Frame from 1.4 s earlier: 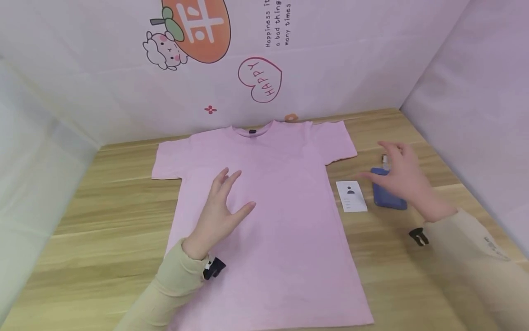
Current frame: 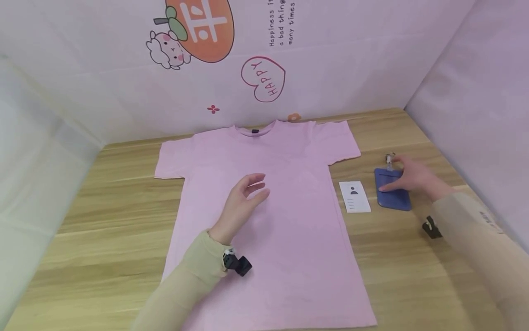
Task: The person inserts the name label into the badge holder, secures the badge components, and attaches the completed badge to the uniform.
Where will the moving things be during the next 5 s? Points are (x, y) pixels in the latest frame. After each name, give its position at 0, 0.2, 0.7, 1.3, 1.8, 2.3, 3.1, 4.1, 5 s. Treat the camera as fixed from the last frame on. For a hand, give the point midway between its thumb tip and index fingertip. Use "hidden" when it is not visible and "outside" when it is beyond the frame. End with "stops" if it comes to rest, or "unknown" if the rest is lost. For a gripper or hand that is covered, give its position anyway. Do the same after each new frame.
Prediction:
blue badge holder frame with clear window: (393, 189) (393, 189) (395, 191) (399, 188) (392, 186) (375, 177) (335, 177) (302, 182) (295, 183)
blue badge holder back plate: (393, 190) (393, 190) (395, 192) (399, 189) (392, 187) (375, 178) (334, 178) (302, 183) (295, 184)
metal badge clip with clear strap: (389, 160) (389, 160) (388, 162) (390, 160) (383, 161) (370, 150) (333, 147) (309, 150) (303, 151)
left hand: (273, 183) (273, 181) (274, 178) (276, 179) (278, 181) (280, 179) (281, 180) (286, 181) (289, 186)
right hand: (392, 174) (391, 175) (390, 177) (404, 174) (394, 171) (380, 160) (344, 161) (317, 165) (310, 166)

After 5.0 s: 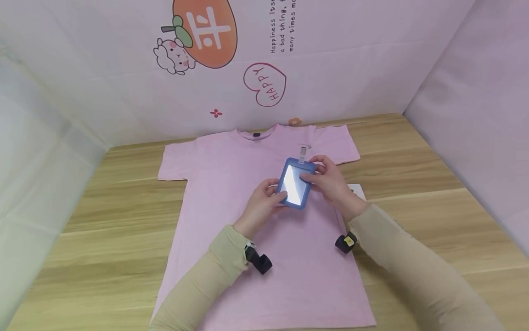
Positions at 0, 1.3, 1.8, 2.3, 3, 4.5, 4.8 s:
blue badge holder frame with clear window: (295, 183) (287, 193) (285, 196) (284, 201) (278, 206) stops
blue badge holder back plate: (295, 184) (287, 193) (285, 197) (284, 202) (278, 206) stops
metal badge clip with clear strap: (303, 153) (295, 164) (297, 170) (301, 177) (300, 183) (310, 189) (310, 190)
left hand: (290, 187) (285, 188) (283, 190) (282, 195) (277, 200) (262, 195) (247, 186)
right hand: (310, 168) (302, 176) (317, 170) (325, 165) (312, 179) (315, 193) (314, 194)

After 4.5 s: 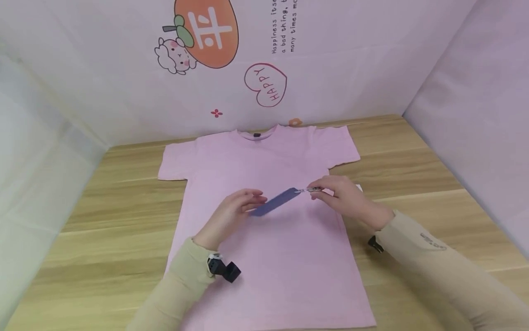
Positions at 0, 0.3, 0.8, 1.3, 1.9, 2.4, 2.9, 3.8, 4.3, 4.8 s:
blue badge holder frame with clear window: (275, 202) (277, 206) (283, 200) (282, 203) (282, 224) (280, 226) (277, 229) (284, 229) (292, 227) (292, 228)
blue badge holder back plate: (275, 202) (277, 206) (283, 200) (282, 203) (282, 224) (280, 226) (277, 229) (284, 229) (292, 227) (292, 228)
metal badge clip with clear strap: (311, 189) (310, 190) (310, 186) (301, 185) (292, 184) (290, 187) (288, 189) (288, 192) (291, 189) (293, 188)
left hand: (263, 195) (248, 186) (249, 184) (273, 187) (291, 194) (294, 197) (296, 198) (296, 205) (299, 206) (300, 202)
right hand: (316, 194) (315, 194) (314, 190) (309, 185) (299, 181) (296, 182) (293, 184) (291, 187) (293, 183) (297, 182)

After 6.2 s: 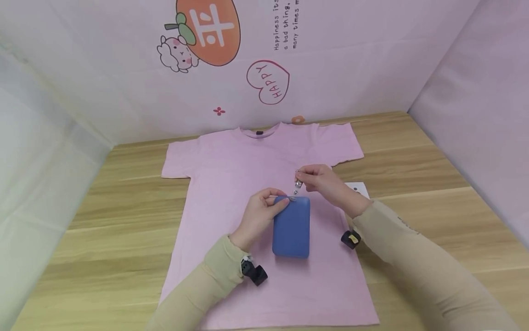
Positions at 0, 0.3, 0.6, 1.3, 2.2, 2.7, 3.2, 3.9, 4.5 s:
blue badge holder frame with clear window: (292, 226) (290, 226) (290, 226) (277, 221) (266, 220) (267, 220) stops
blue badge holder back plate: (292, 226) (290, 226) (290, 226) (277, 221) (266, 220) (267, 220) stops
metal badge clip with clear strap: (298, 185) (297, 185) (297, 185) (305, 187) (305, 197) (303, 197) (303, 197) (303, 198) (302, 201)
left hand: (293, 199) (293, 199) (293, 199) (279, 195) (266, 194) (267, 194) stops
right hand: (301, 179) (301, 180) (301, 179) (309, 178) (308, 188) (304, 188) (303, 189) (304, 189) (306, 183)

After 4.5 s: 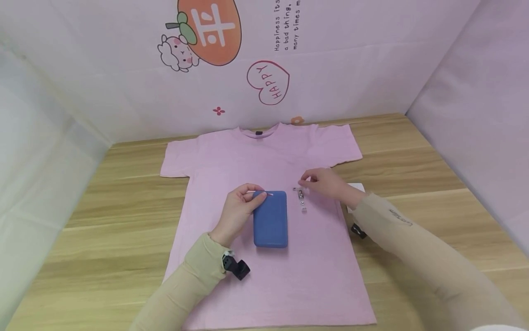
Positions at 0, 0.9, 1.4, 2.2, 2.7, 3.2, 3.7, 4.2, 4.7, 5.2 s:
blue badge holder frame with clear window: (270, 219) (274, 220) (277, 221) (278, 207) (277, 207) (276, 207) (273, 211) (277, 219) (285, 218) (281, 220)
blue badge holder back plate: (270, 219) (274, 220) (277, 221) (278, 207) (277, 207) (276, 206) (274, 209) (284, 212) (292, 211) (292, 210)
left hand: (270, 193) (274, 195) (278, 196) (278, 201) (278, 205) (277, 207) (275, 210) (281, 214) (287, 217) (284, 218)
right hand: (305, 183) (295, 187) (291, 195) (297, 187) (299, 187) (298, 188) (296, 193) (299, 192) (308, 192) (309, 192)

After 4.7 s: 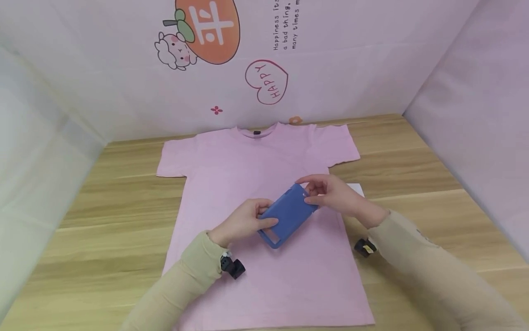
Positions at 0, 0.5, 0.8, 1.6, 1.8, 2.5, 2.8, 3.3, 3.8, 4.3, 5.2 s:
blue badge holder frame with clear window: (283, 218) (279, 220) (279, 221) (277, 223) (278, 222) (274, 223) (272, 223) (269, 225) (267, 227) (263, 229) (239, 208)
blue badge holder back plate: (291, 211) (291, 210) (293, 210) (294, 208) (296, 207) (294, 206) (294, 206) (293, 207) (296, 208) (300, 206) (312, 181)
left hand: (286, 218) (283, 218) (283, 220) (281, 219) (281, 219) (278, 218) (277, 219) (275, 220) (273, 222) (269, 224) (242, 204)
right hand: (307, 192) (308, 192) (310, 192) (313, 190) (314, 190) (314, 189) (314, 189) (312, 191) (315, 191) (320, 188) (334, 169)

